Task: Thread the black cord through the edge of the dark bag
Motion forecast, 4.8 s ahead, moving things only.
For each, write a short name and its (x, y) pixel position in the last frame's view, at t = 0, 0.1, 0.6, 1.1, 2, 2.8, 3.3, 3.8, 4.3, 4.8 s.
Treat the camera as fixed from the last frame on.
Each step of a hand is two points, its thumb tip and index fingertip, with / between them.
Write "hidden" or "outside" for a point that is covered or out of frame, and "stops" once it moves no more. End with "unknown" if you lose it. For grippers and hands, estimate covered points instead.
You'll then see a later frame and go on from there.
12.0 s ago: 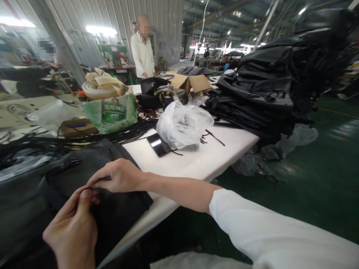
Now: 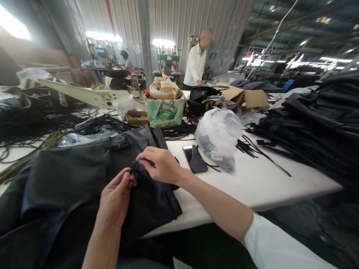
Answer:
small metal pin: (135, 161) (135, 165) (133, 169) hidden hidden hidden hidden hidden hidden hidden
right hand: (142, 160)/(136, 162) (142, 163)/(136, 165) (140, 167)/(135, 170) (140, 173)/(135, 174) (139, 169)/(132, 171) (140, 168)/(133, 171) (140, 169)/(133, 171) (139, 168)/(133, 171) (138, 170)/(133, 173) (136, 173)/(134, 174)

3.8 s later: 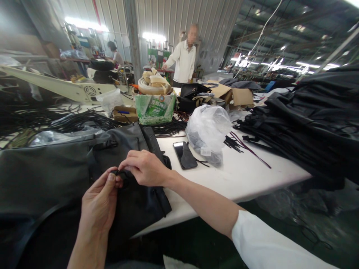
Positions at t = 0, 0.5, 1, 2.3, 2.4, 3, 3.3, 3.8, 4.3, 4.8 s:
left hand: (118, 174)/(115, 169) (120, 175)/(116, 168) (120, 174)/(116, 168) (116, 176)/(113, 177) (115, 176)/(113, 179) (110, 176)/(111, 169) (115, 175)/(113, 171) (117, 175)/(112, 171) (119, 175)/(115, 171) (121, 177)/(116, 174)
right hand: (126, 167)/(119, 170) (125, 169)/(119, 172) (123, 172)/(121, 173) (119, 173)/(110, 175) (118, 173)/(111, 175) (119, 172)/(111, 172) (121, 173)/(113, 171) (119, 174)/(114, 171) (123, 176)/(116, 178) (124, 175)/(117, 177)

